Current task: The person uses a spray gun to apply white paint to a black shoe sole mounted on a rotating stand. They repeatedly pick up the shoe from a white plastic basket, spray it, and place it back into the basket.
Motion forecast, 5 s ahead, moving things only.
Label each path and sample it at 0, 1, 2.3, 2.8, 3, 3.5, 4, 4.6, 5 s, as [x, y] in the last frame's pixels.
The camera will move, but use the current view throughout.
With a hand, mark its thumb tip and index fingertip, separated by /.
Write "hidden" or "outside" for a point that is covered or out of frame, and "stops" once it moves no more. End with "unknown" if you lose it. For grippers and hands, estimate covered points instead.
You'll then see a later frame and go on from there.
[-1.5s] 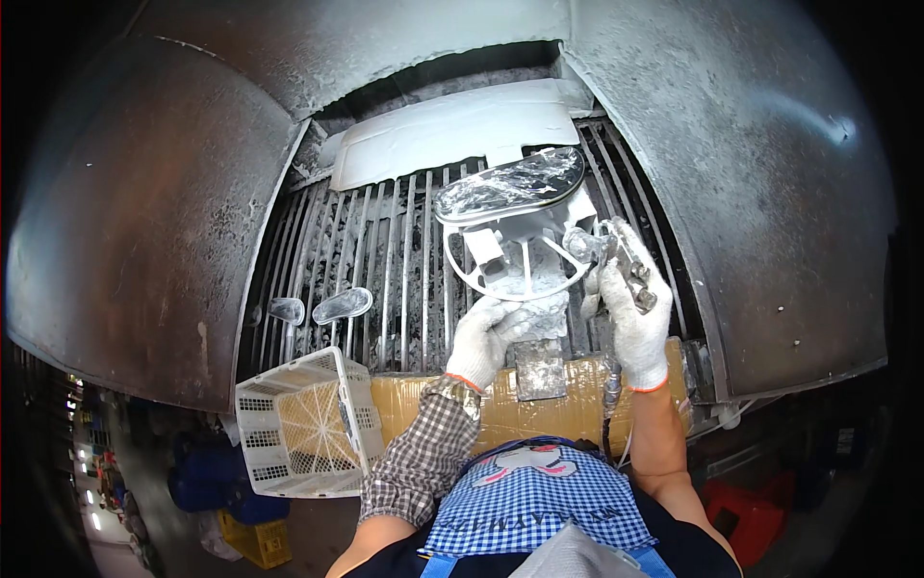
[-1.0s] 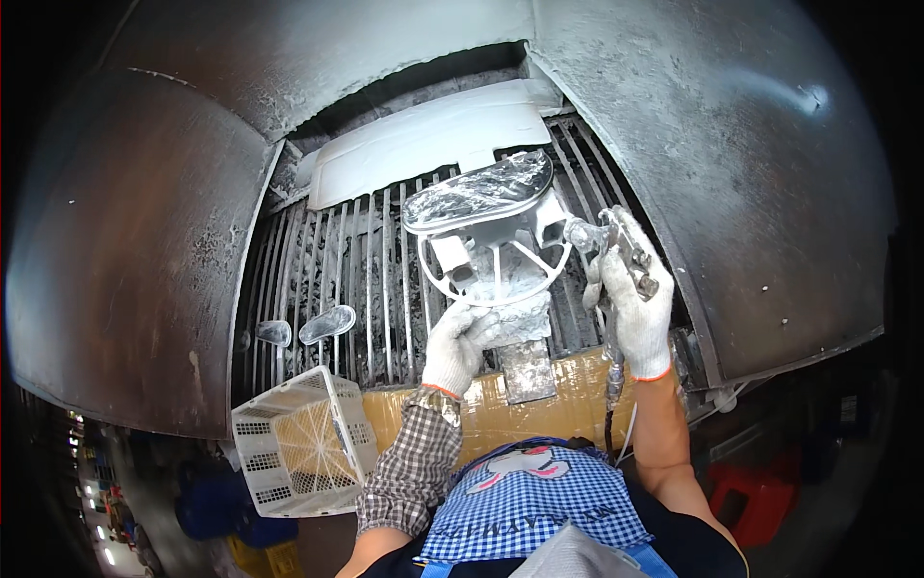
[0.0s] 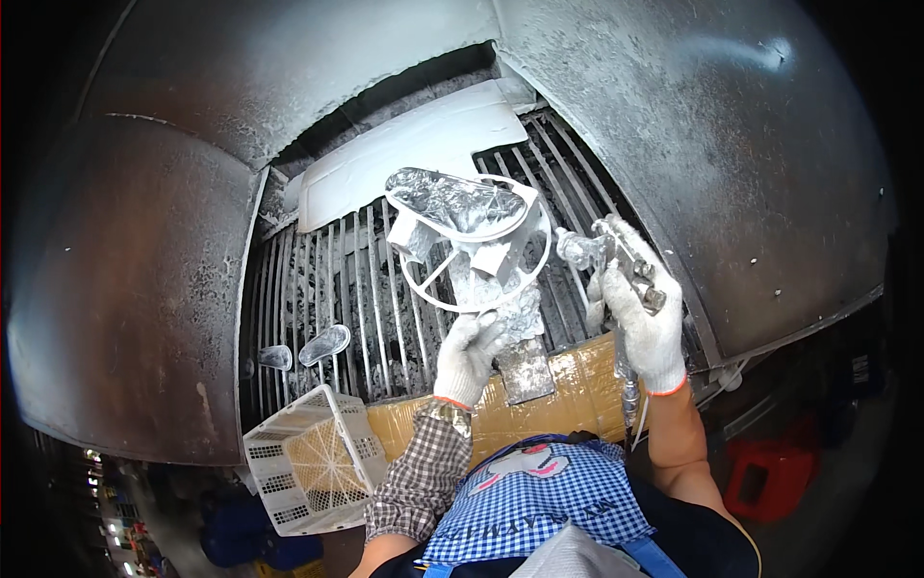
metal spray gun: [616, 260] [599, 278] [591, 221] [537, 248] [523, 262] [569, 245] [616, 244] [623, 277] [614, 291]
left hand: [471, 325]/[480, 307] [413, 315]/[430, 299] [375, 300]/[391, 293] [446, 317]/[464, 304] [451, 314]/[470, 304] [434, 316]/[455, 303] [411, 314]/[436, 301] [463, 315]/[484, 301] [444, 318]/[464, 307]
right hand: [603, 278]/[605, 231] [583, 298]/[579, 247] [576, 227]/[583, 189] [521, 265]/[524, 219] [512, 284]/[512, 233] [554, 259]/[557, 215] [603, 254]/[611, 212] [612, 291]/[615, 243] [605, 307]/[605, 257]

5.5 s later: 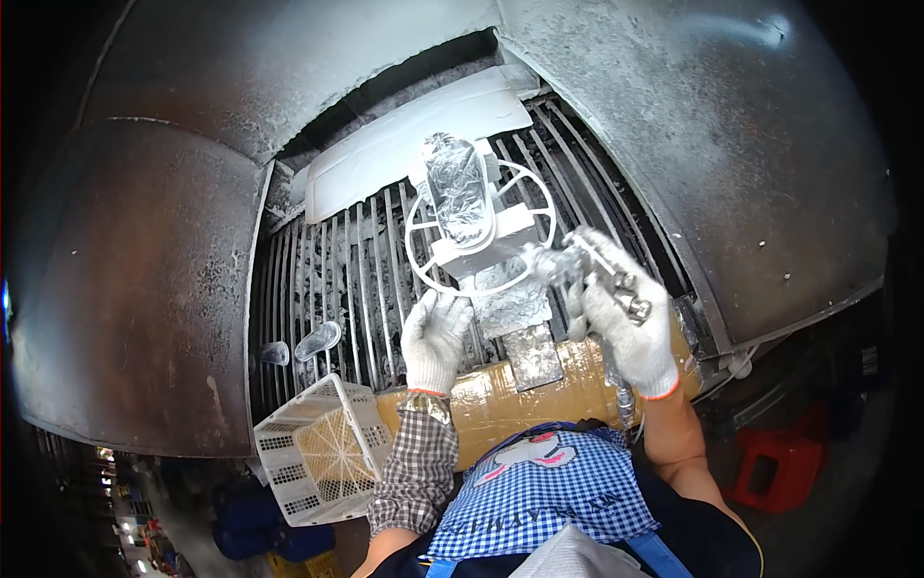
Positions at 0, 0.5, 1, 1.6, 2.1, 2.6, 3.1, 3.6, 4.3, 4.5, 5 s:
metal spray gun: [595, 272] [562, 251] [602, 223] [549, 269] [628, 298] [634, 336] [653, 331] [658, 324] [659, 320] [659, 321] hidden
film-covered black shoe sole: [458, 189] [455, 193] [451, 190] [448, 187] [450, 186] [443, 188] [357, 248] [408, 342] [357, 327] stops
film-covered black shoe sole: hidden hidden hidden hidden hidden hidden [357, 436] [357, 436] [357, 436] [364, 430] [377, 417]
left hand: [416, 305]/[438, 289] [421, 309]/[438, 298] [451, 310]/[473, 298] [453, 302]/[476, 288] [476, 281]/[490, 271] [493, 192]/[466, 181] [362, 257]/[364, 237] [407, 344]/[410, 337] [370, 362]/[379, 351] [336, 417]/[337, 410] [388, 443]/[382, 446]
right hand: [584, 290]/[579, 240] [552, 264]/[551, 219] [587, 235]/[595, 192] [538, 297]/[540, 235] [618, 307]/[625, 277] [625, 341]/[640, 316] [641, 336]/[649, 313] [642, 325]/[650, 303] [644, 325]/[649, 303] [645, 325]/[650, 304] [639, 320]/[647, 300]

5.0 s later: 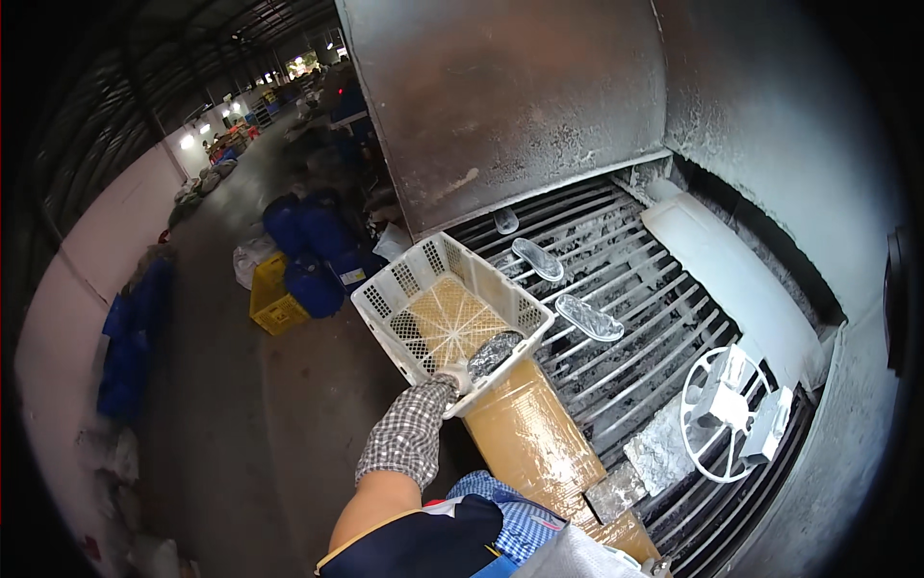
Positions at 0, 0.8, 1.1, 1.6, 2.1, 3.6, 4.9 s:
metal spray gun: hidden hidden hidden hidden hidden [626, 520] [651, 564]
film-covered black shoe sole: [491, 355] [490, 352] [489, 351] [470, 341] [529, 352] [666, 496] [797, 414]
left hand: [468, 374]/[458, 367] [470, 371]/[464, 369] [470, 371]/[463, 369] [458, 335]/[453, 336] [493, 347]/[486, 319] [619, 468]/[624, 477] [745, 334]/[751, 326]
right hand: [652, 557]/[667, 556] [650, 554]/[667, 553] [656, 549]/[678, 545] [654, 549]/[668, 551] [649, 551]/[672, 550] [603, 522]/[646, 494] [644, 560]/[670, 555]

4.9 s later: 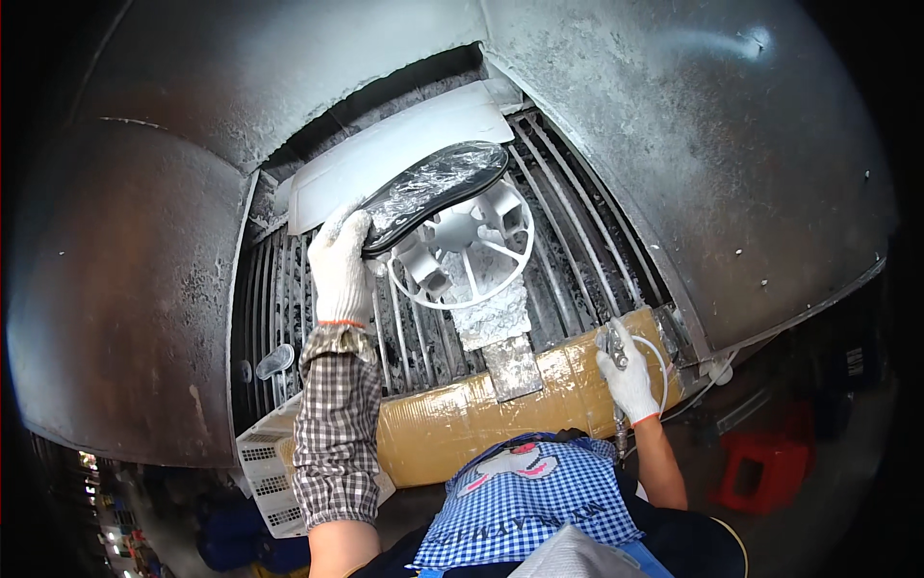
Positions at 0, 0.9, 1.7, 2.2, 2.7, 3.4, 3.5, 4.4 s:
metal spray gun: [614, 347] [614, 347] [475, 300] [497, 271] [511, 274] [555, 238] [559, 237] [584, 220]
left hand: [360, 215]/[364, 198] [375, 223]/[374, 217] [448, 319]/[450, 292] [453, 312]/[459, 289] [460, 311]/[467, 289] [454, 311]/[460, 290] [451, 311]/[458, 290] [426, 314]/[438, 296]
right hand: [604, 356]/[615, 322] [603, 358]/[611, 324] [468, 328]/[460, 264] [490, 285]/[490, 235] [501, 285]/[506, 236] [539, 255]/[546, 215] [539, 257]/[551, 213] [570, 225]/[576, 189]

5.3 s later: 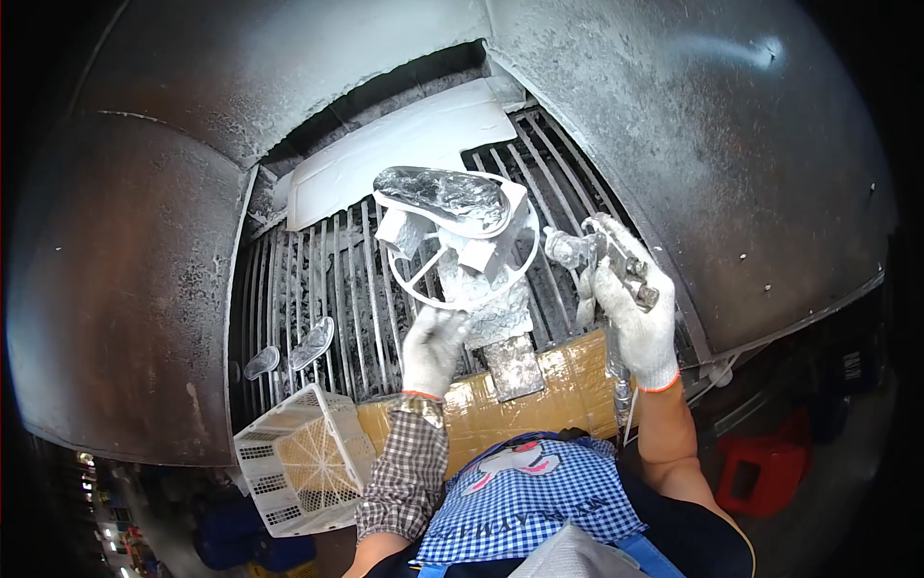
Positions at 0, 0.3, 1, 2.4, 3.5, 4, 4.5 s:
metal spray gun: [606, 257] [597, 273] [563, 275] [594, 208] [598, 234] [596, 250] [608, 276]
left hand: [429, 314]/[440, 302] [459, 317]/[469, 294] [410, 314]/[426, 295] [367, 291]/[379, 283] [426, 310]/[443, 296] [404, 312]/[422, 296] [423, 309]/[435, 297]
right hand: [596, 274]/[594, 227] [585, 290]/[583, 240] [551, 292]/[547, 244] [580, 212]/[586, 177] [583, 245]/[589, 205] [577, 265]/[582, 218] [601, 290]/[604, 241]

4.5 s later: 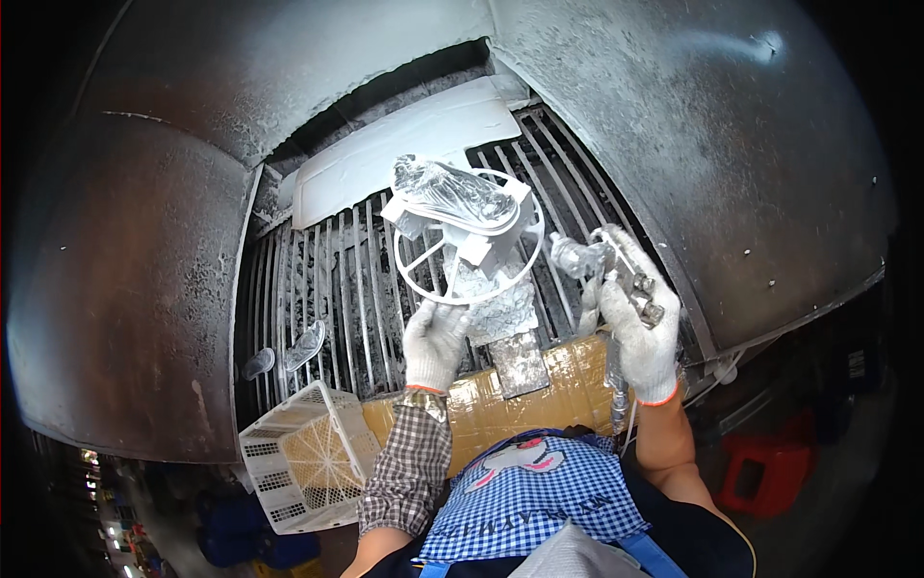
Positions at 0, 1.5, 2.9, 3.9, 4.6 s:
metal spray gun: [612, 270] [538, 260] [627, 336] stops
film-covered black shoe sole: [455, 194] [447, 197] [443, 195] [427, 197] [389, 335]
left hand: [428, 305]/[440, 292] [396, 307]/[409, 295] [448, 326]/[462, 318] [419, 206]/[421, 194] [381, 335]/[385, 331]
right hand: [605, 283]/[608, 236] [528, 277]/[526, 227] [613, 342]/[643, 308] [603, 383]/[611, 366] [566, 390]/[568, 371]

